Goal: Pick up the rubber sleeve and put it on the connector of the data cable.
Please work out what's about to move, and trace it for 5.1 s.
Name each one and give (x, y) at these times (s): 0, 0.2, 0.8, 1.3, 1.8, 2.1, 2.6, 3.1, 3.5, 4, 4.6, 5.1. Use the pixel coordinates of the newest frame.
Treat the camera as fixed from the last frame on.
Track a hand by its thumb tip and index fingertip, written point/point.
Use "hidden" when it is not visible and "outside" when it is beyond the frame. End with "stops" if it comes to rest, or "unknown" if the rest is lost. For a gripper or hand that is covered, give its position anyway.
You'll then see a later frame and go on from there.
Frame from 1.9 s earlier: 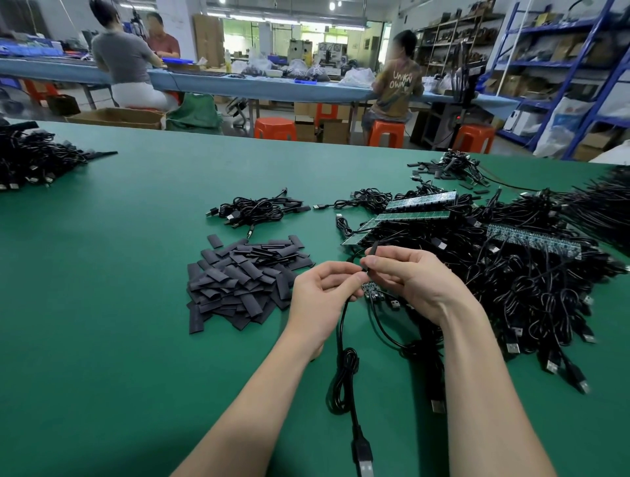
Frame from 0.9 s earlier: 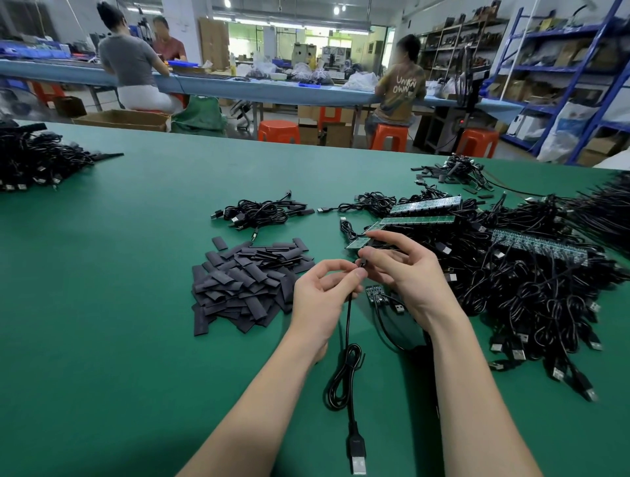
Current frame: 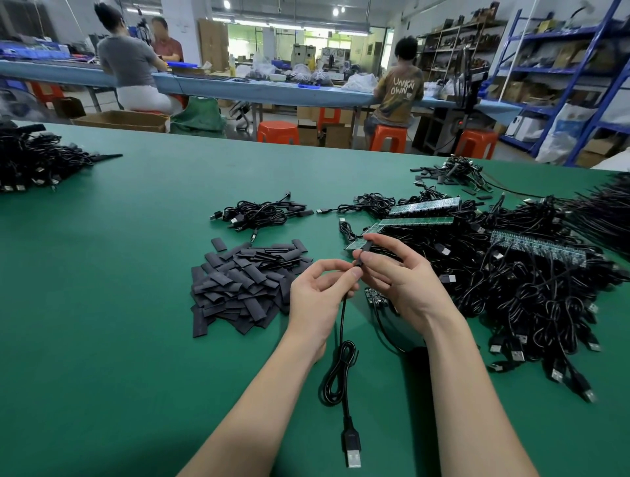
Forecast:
right hand: (364, 255)/(363, 236) (363, 255)/(364, 237) (367, 261)/(359, 253) (366, 262)/(360, 258) (364, 262)/(355, 259) (366, 254)/(357, 252) (369, 251)/(361, 249) (365, 256)/(356, 253) (359, 261)/(350, 257) stops

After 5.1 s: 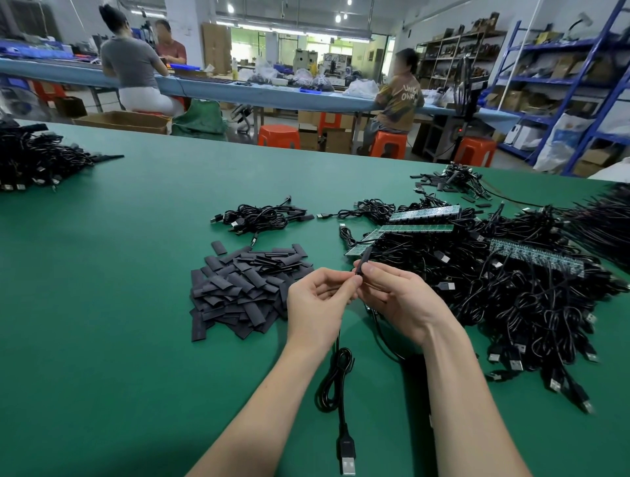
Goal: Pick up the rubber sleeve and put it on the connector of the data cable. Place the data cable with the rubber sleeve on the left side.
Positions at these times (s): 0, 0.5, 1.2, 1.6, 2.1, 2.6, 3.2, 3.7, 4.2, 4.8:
black coiled USB cable: (337, 376) (334, 373) (332, 371) (334, 371) (333, 371) (331, 371) (330, 368) (327, 360) (328, 351) (247, 178)
dark gray rubber sleeve: (364, 259) (358, 258) (366, 256) (363, 257) (359, 258) (359, 258) (360, 260) (365, 254) (364, 238) (325, 176)
left hand: (358, 282)/(355, 281) (358, 280)/(349, 274) (358, 278)/(356, 268) (362, 278)/(361, 269) (360, 278)/(355, 274) (355, 279)/(350, 275) (353, 281)/(350, 278) (357, 282)/(354, 280) (349, 273)/(353, 276) (308, 157)/(313, 161)
right hand: (362, 268)/(353, 267) (360, 265)/(352, 259) (371, 254)/(368, 238) (369, 252)/(369, 238) (361, 255)/(362, 239) (359, 257)/(362, 242) (361, 256)/(366, 241) (371, 246)/(386, 225) (379, 249)/(379, 241) (347, 267)/(340, 269)

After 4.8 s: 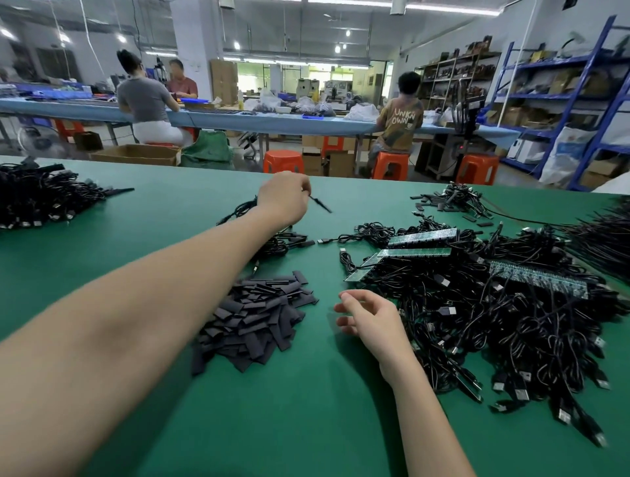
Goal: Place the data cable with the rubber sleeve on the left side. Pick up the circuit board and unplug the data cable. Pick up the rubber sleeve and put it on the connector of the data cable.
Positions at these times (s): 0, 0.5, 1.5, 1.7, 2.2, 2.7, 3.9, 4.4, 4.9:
black coiled USB cable: (246, 209) (248, 243) hidden hidden hidden hidden hidden hidden hidden
black coiled USB cable: hidden hidden (432, 402) (429, 397) (408, 403) (408, 409) (337, 399) stops
black coiled USB cable: hidden hidden (417, 396) (414, 392) (429, 391) (426, 392) (410, 417) stops
left hand: (304, 187)/(309, 191) (311, 238)/(298, 223) (350, 307)/(357, 312) (349, 306)/(353, 310) (369, 306)/(368, 301) (371, 309)/(377, 302) (320, 302)/(340, 310) unknown
right hand: (344, 295)/(338, 296) (342, 295)/(337, 299) (377, 330)/(380, 327) (376, 331)/(371, 328) (366, 293)/(365, 293) (372, 296)/(367, 295) (329, 289)/(336, 289) (280, 320)/(284, 309) (312, 281)/(315, 282)

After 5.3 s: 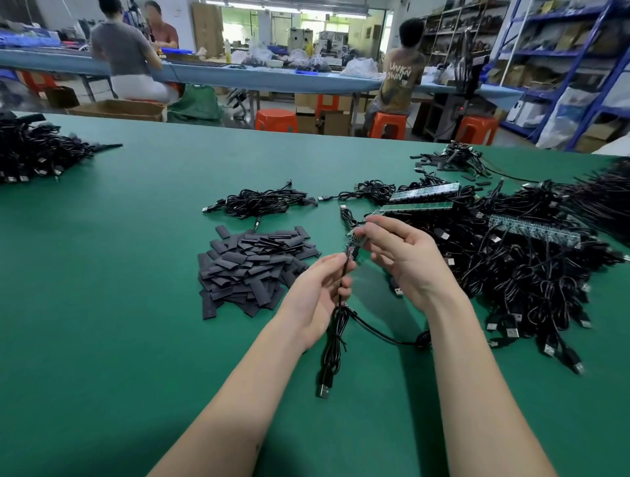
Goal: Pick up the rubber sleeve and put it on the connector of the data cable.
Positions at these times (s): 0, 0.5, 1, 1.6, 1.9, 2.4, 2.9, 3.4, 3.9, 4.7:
black coiled USB cable: (335, 336) (322, 337) (322, 337) (317, 338) (317, 338) (317, 339) (306, 334) (314, 317) (312, 316) (326, 297)
dark gray rubber sleeve: (358, 233) (370, 229) (375, 226) (379, 233) (381, 231) (380, 231) (382, 241) (389, 233) (376, 238) (374, 238)
left hand: (346, 259)/(346, 258) (344, 257)/(341, 256) (344, 256)/(342, 257) (349, 261)/(352, 261) (348, 260)/(350, 260) (347, 259)/(350, 261) (348, 262)/(357, 264) (361, 260)/(362, 251) (357, 258)/(356, 253) (356, 261)/(355, 257)
right hand: (366, 226)/(366, 220) (374, 222)/(375, 217) (367, 226)/(369, 222) (381, 230)/(377, 223) (377, 236)/(373, 223) (367, 241)/(370, 227) (377, 250)/(371, 239) (381, 235)/(377, 233) (369, 240)/(363, 240) (368, 243)/(362, 239)

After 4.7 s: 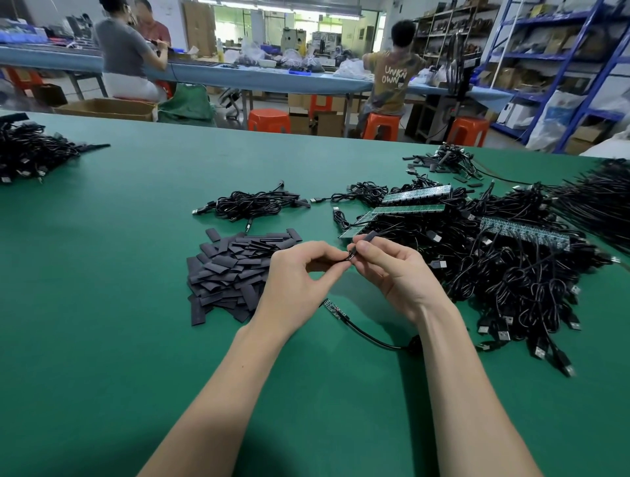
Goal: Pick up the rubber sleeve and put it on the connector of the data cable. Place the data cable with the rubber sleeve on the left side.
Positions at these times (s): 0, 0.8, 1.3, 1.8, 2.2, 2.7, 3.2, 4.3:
black coiled USB cable: (317, 302) (318, 298) (319, 299) (321, 295) (319, 296) (318, 297) (333, 269) hidden
dark gray rubber sleeve: (365, 241) (362, 242) (358, 244) (347, 238) (344, 237) (343, 236) (378, 230) hidden
left hand: (347, 265)/(347, 261) (348, 262)/(346, 256) (344, 261)/(343, 255) (340, 255)/(336, 251) (337, 255)/(333, 251) (335, 255)/(328, 252) (339, 280)/(338, 263) (338, 251)/(339, 252)
right hand: (360, 247)/(353, 242) (357, 248)/(352, 246) (354, 248)/(349, 245) (344, 236)/(350, 217) (341, 237)/(347, 219) (338, 235)/(364, 200) (388, 219)/(403, 215) (351, 271)/(350, 278)

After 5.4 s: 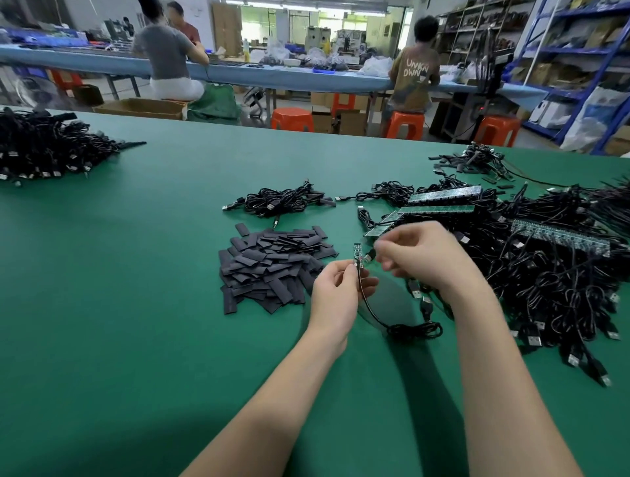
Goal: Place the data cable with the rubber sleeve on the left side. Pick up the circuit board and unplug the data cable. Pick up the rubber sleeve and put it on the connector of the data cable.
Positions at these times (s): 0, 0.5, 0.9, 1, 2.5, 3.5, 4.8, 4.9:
black coiled USB cable: (408, 331) (398, 331) (390, 331) (388, 331) (395, 330) stops
dark gray rubber sleeve: hidden hidden (327, 240) (331, 233) (403, 242) (410, 257) (393, 251) (388, 253)
right hand: (380, 247)/(375, 250) (310, 258)/(302, 251) (329, 250)/(315, 245) (334, 244)/(318, 238) (392, 250)/(394, 238) (403, 267)/(399, 252) (388, 264)/(380, 252) (384, 265)/(375, 254)

